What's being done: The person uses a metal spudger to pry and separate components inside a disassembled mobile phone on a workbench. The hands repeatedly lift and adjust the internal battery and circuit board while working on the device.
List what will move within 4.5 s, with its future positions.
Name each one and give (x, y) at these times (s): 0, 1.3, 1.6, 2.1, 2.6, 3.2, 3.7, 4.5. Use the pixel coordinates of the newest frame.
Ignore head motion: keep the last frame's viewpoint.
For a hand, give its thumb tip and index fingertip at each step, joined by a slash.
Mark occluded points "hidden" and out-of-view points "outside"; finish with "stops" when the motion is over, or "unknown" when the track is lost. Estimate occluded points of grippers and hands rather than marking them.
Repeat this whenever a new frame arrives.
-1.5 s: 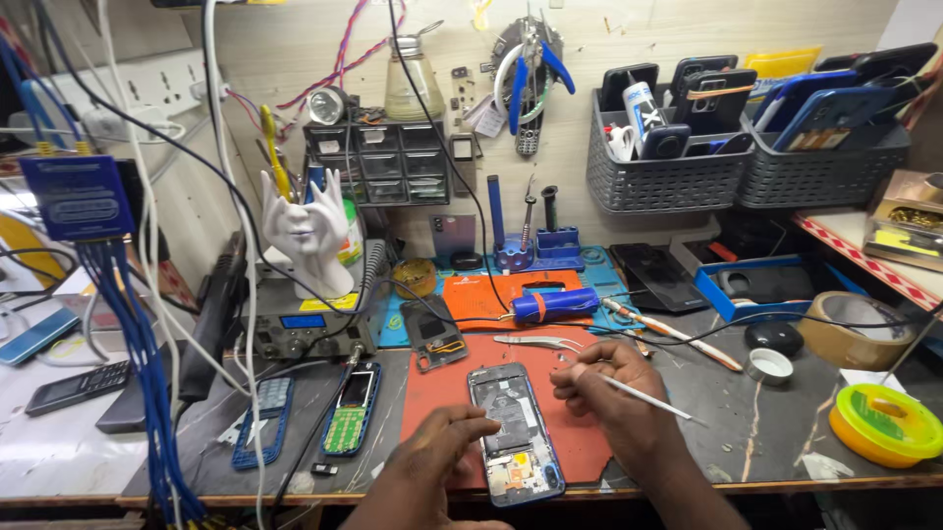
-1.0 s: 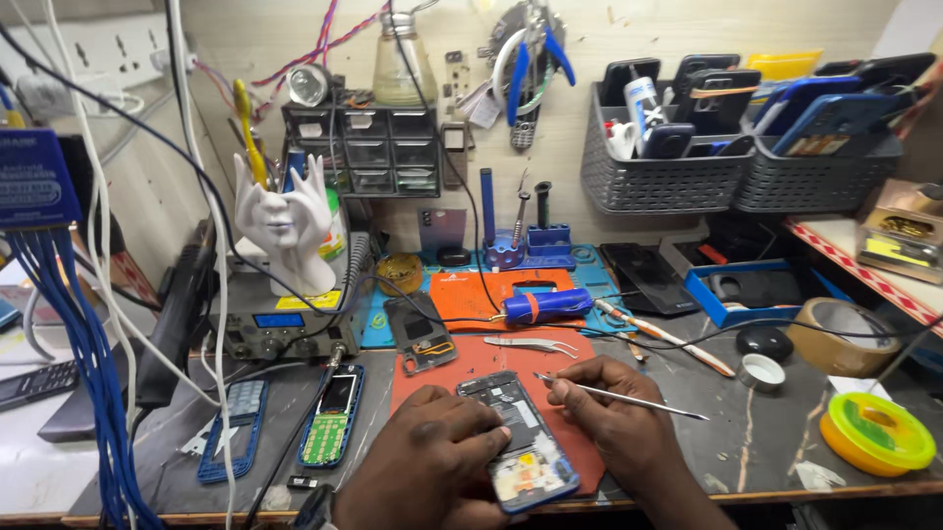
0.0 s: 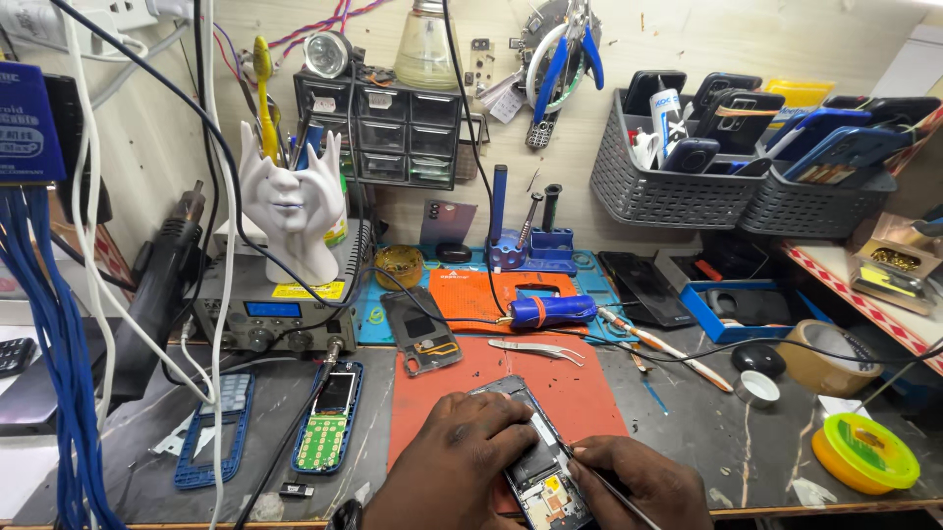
thin metal spudger: (613, 490) (616, 425) (639, 459) (631, 458) (604, 392) (635, 464) (652, 435) (597, 398)
left hand: (527, 510)/(531, 440) (518, 496)/(529, 439) (520, 494)/(528, 442) (528, 522)/(529, 445) (529, 529)/(526, 444) (529, 521)/(524, 449) (520, 498)/(528, 440) (511, 492)/(523, 443)
right hand: (579, 471)/(581, 453) (551, 413)/(562, 416) (569, 437)/(579, 433) (565, 438)/(579, 435) (533, 392)/(543, 396) (562, 443)/(574, 441) (570, 430)/(574, 431) (538, 396)/(556, 395)

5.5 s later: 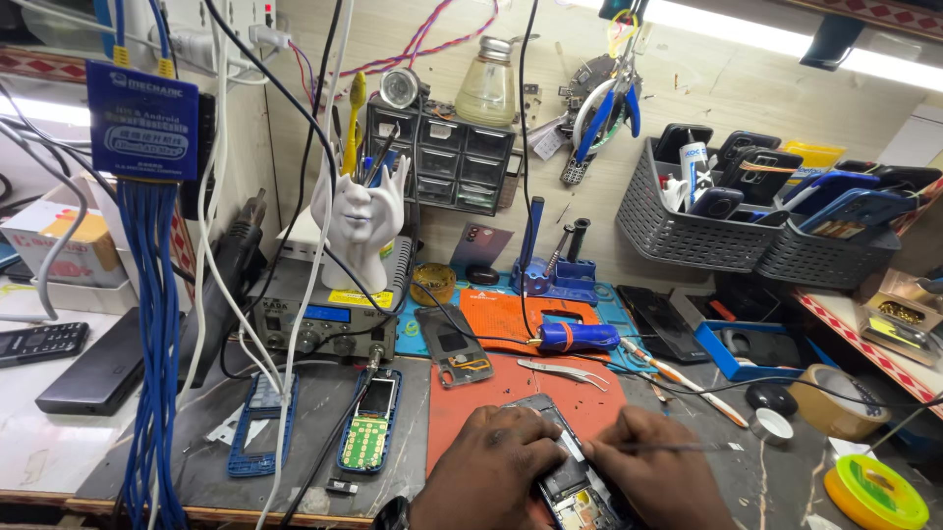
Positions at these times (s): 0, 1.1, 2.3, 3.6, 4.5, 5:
thin metal spudger: (660, 449) (634, 423) (671, 472) (682, 476) (648, 503) (619, 501)
left hand: (557, 514)/(559, 461) outside/(561, 461) (549, 500)/(561, 460) (545, 498)/(561, 461) (547, 507)/(559, 462) (545, 495)/(560, 455)
right hand: (587, 446)/(608, 447) (570, 423)/(590, 428) (591, 452)/(598, 450) (609, 448)/(610, 444) (596, 459)/(606, 466) (585, 457)/(590, 452)

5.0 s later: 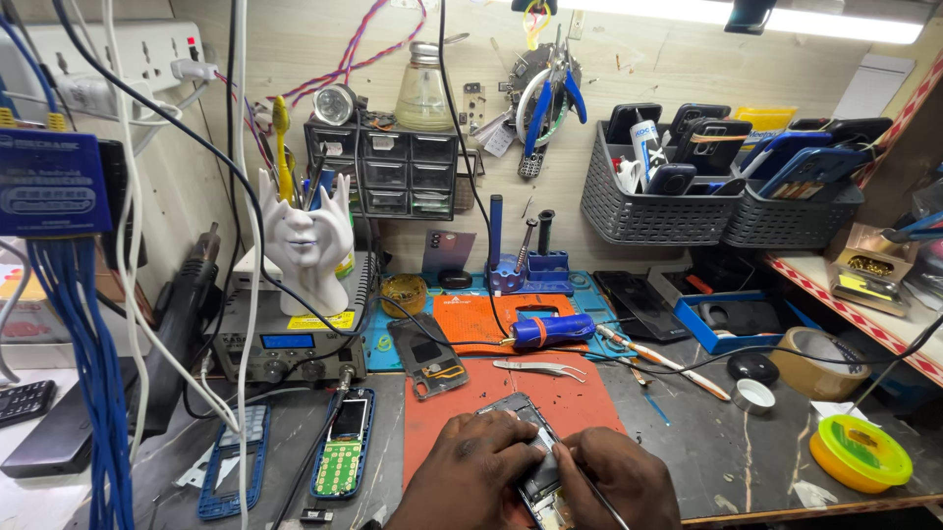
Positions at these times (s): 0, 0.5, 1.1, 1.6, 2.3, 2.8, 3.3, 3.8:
thin metal spudger: (598, 495) (607, 484) (589, 487) (567, 446) (628, 484) (632, 477) (594, 422) (618, 451)
right hand: (561, 454)/(566, 449) (570, 447)/(578, 455) (556, 444)/(567, 449) (529, 411)/(550, 423) (575, 450)/(589, 451) (570, 444)/(577, 450) (541, 409)/(548, 411) (559, 434)/(572, 431)

